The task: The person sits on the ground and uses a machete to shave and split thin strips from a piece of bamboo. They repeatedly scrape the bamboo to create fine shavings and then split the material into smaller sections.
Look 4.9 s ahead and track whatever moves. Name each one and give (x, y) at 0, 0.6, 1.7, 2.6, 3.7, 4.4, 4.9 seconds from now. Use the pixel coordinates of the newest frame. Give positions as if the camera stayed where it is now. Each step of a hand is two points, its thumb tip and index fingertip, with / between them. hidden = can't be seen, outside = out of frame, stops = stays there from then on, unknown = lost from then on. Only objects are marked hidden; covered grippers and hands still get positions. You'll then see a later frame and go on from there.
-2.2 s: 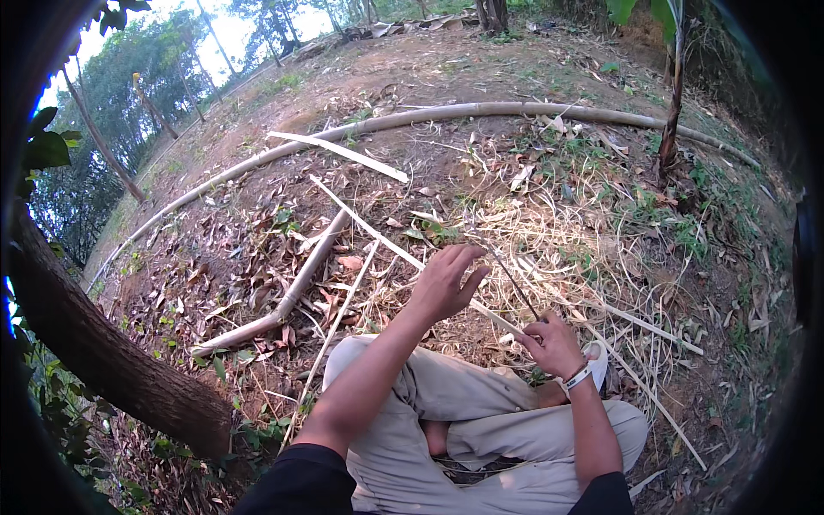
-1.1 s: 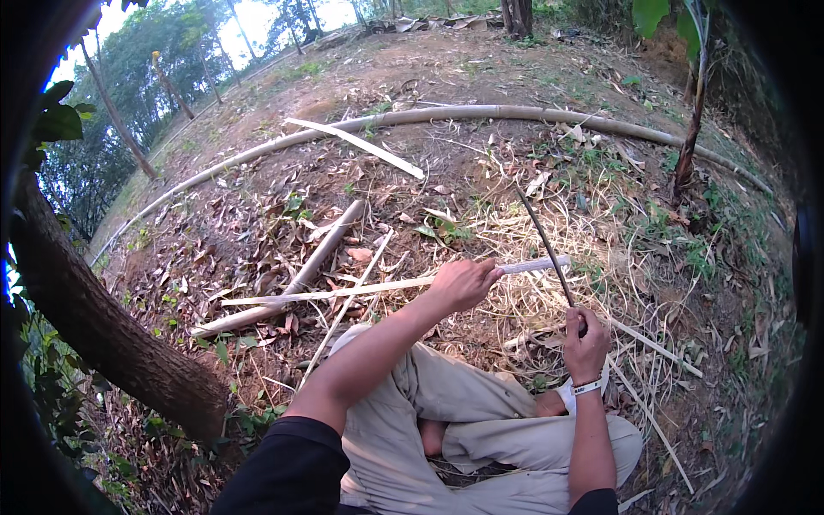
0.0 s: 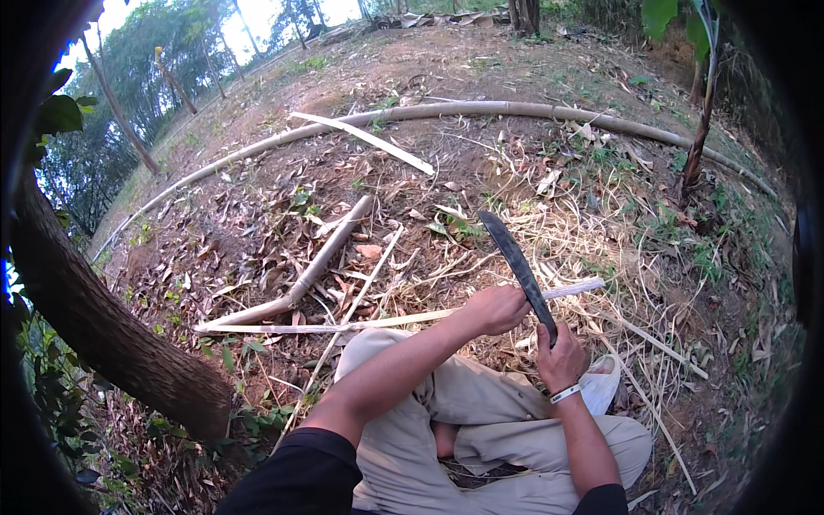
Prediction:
dark-bladed machete: (527, 279) (543, 260) (536, 263) (534, 271) (577, 279) (568, 284) (617, 248)
long flat bamboo strip: (412, 319) (410, 296) (441, 301) (440, 299) (445, 287) (442, 296) (453, 285)
left hand: (531, 304)/(518, 304) (504, 267)/(491, 274) (520, 291)/(519, 279) (504, 295)/(502, 291) (518, 290)/(509, 286) (517, 297)/(509, 295) (521, 270)/(512, 267)
right hand: (540, 324)/(555, 334) (561, 311)/(566, 324) (551, 311)/(561, 325) (551, 312)/(559, 332) (582, 308)/(586, 325) (571, 320)/(581, 336) (616, 304)/(611, 321)

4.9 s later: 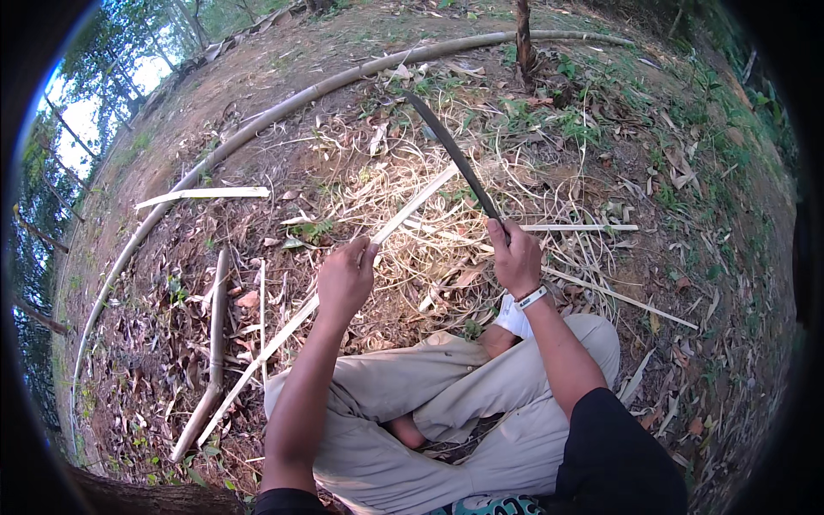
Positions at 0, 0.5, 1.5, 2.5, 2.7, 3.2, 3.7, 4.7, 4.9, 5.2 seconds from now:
dark-bladed machete: (463, 167) (387, 249) (383, 208) (452, 159) (384, 225) (448, 203) (491, 156) (431, 208) (404, 219) (385, 251)
long flat bamboo strip: (319, 296) (347, 303) (283, 286) (306, 284) (335, 288) (313, 301) (260, 300) (376, 183) (369, 173) (407, 181)
left hand: (373, 245)/(366, 245) (394, 265)/(394, 266) (340, 243)/(334, 247) (358, 237)/(350, 249) (384, 248)/(378, 252) (367, 258)/(362, 265) (339, 292)/(327, 291) (423, 276)/(419, 259) (403, 279)/(405, 267) (388, 304)/(400, 300)
right hand: (490, 222)/(497, 238) (424, 275)/(450, 273) (427, 248)/(449, 256) (483, 216)/(488, 231) (425, 255)/(448, 258) (483, 227)/(504, 229) (486, 208)/(493, 223) (423, 285)/(426, 282) (423, 279)/(429, 284) (434, 281)/(454, 284)

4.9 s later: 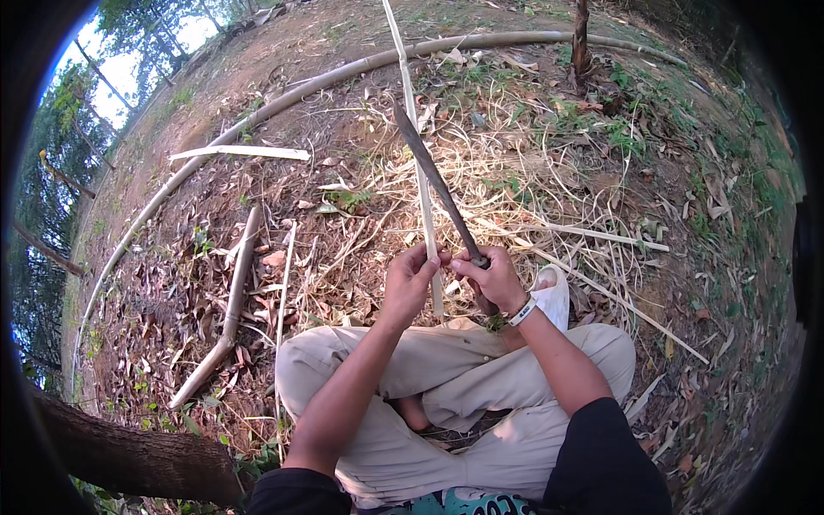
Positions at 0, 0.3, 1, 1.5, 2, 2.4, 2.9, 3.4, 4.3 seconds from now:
dark-bladed machete: (445, 198) (422, 227) (443, 283) (463, 253) (466, 246) (461, 239) (473, 228) (447, 267) (467, 228)
long flat bamboo strip: (417, 148) (455, 161) (469, 220) (454, 232) (449, 259) (441, 260) (441, 267) (434, 263) (444, 283)
left hand: (436, 257)/(440, 246) (418, 279)/(430, 278) (431, 313)/(430, 332) (420, 325)/(415, 345) (405, 363)/(402, 383) (395, 382)/(392, 401) (382, 401)/(378, 425) (383, 414)/(379, 436) (400, 414)/(413, 417)
right hand: (456, 261)/(460, 267) (467, 264)/(486, 270) (470, 296)/(496, 299) (486, 278)/(508, 277) (485, 260)/(510, 265) (481, 259)/(506, 265) (492, 241)/(517, 251) (481, 258)/(507, 260) (495, 248)/(517, 262)

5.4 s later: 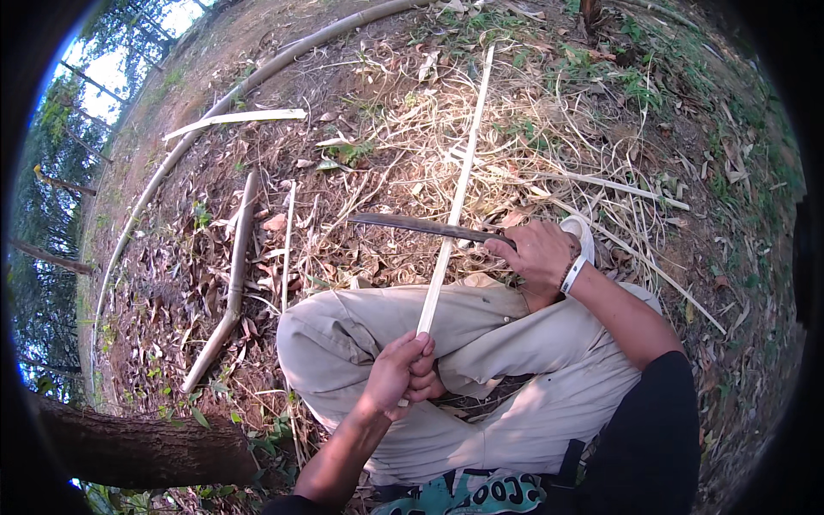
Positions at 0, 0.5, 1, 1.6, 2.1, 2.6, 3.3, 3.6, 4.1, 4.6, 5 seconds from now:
dark-bladed machete: (457, 232) (443, 257) (475, 179) (430, 182) (449, 188) (416, 194) (421, 250) (424, 255) (399, 256) (446, 214) (432, 242)
long flat bamboo strip: (453, 221) (434, 225) (441, 255) (425, 266) (434, 270) (433, 238) (425, 273) (426, 275) (383, 288) (407, 295) (404, 286)
left hand: (423, 331)/(424, 348) (401, 346)/(403, 367) (390, 399)/(390, 422) (375, 452)/(374, 471) (345, 451)/(351, 452) (427, 247)/(437, 254) (433, 261)/(440, 261) (429, 265)/(437, 275) (387, 284)/(397, 300) (400, 304)/(407, 320) (397, 301)/(404, 319)
right hand: (481, 256)/(511, 260) (486, 250)/(513, 249) (498, 198)/(526, 208) (460, 212)/(492, 233) (437, 249)/(454, 255) (433, 266)/(441, 267) (460, 263)/(486, 265) (460, 267)/(487, 267) (442, 263)/(470, 263) (467, 236)/(493, 245) (459, 260)/(489, 258)

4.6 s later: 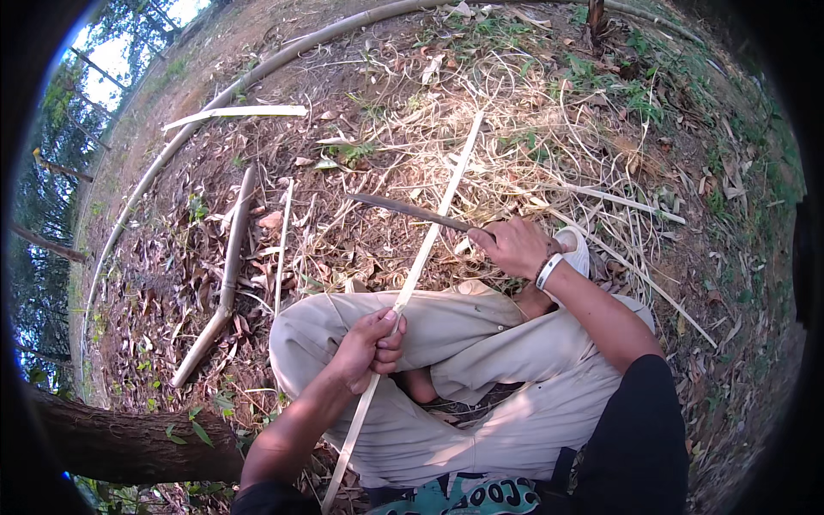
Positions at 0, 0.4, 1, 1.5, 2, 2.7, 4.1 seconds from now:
dark-bladed machete: (445, 220) (430, 247) (443, 225) (454, 216) (440, 180) (427, 222) (422, 236)
long flat bamboo strip: (403, 299) (401, 290) (401, 302) (391, 322) (364, 329) (408, 271) (403, 275)
left hand: (396, 308)/(402, 324) (393, 305)/(400, 323) (385, 327)/(390, 347) (357, 378)/(365, 401) (317, 445)/(331, 464) (426, 247)/(433, 260) (409, 277)/(410, 299)
right hand: (465, 243)/(490, 253) (456, 267)/(485, 266) (466, 243)/(493, 252) (476, 222)/(503, 236) (472, 201)/(497, 218) (463, 241)/(487, 255) (454, 248)/(483, 255)

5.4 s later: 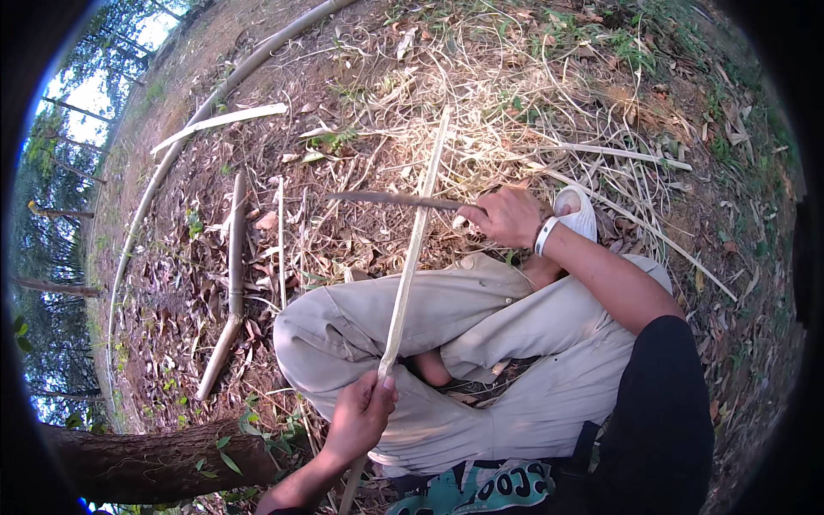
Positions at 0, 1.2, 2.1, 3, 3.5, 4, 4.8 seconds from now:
dark-bladed machete: (435, 203) (460, 158) (458, 106) (399, 228) (457, 136) (461, 131) (452, 100)
long flat bamboo strip: (397, 324) (373, 386) (425, 240) (431, 226) (416, 239) (415, 280) (398, 233)
left hand: (387, 372)/(390, 395) (367, 452)/(371, 459) (423, 224)/(433, 228) (430, 231)/(435, 243) (411, 244)/(420, 261) (398, 329)/(404, 352) (401, 232)/(412, 242)
right hand: (459, 212)/(494, 222) (475, 172)/(503, 181) (508, 143)/(518, 164) (445, 234)/(480, 227) (500, 160)/(526, 169) (514, 141)/(538, 152) (500, 141)/(517, 172)

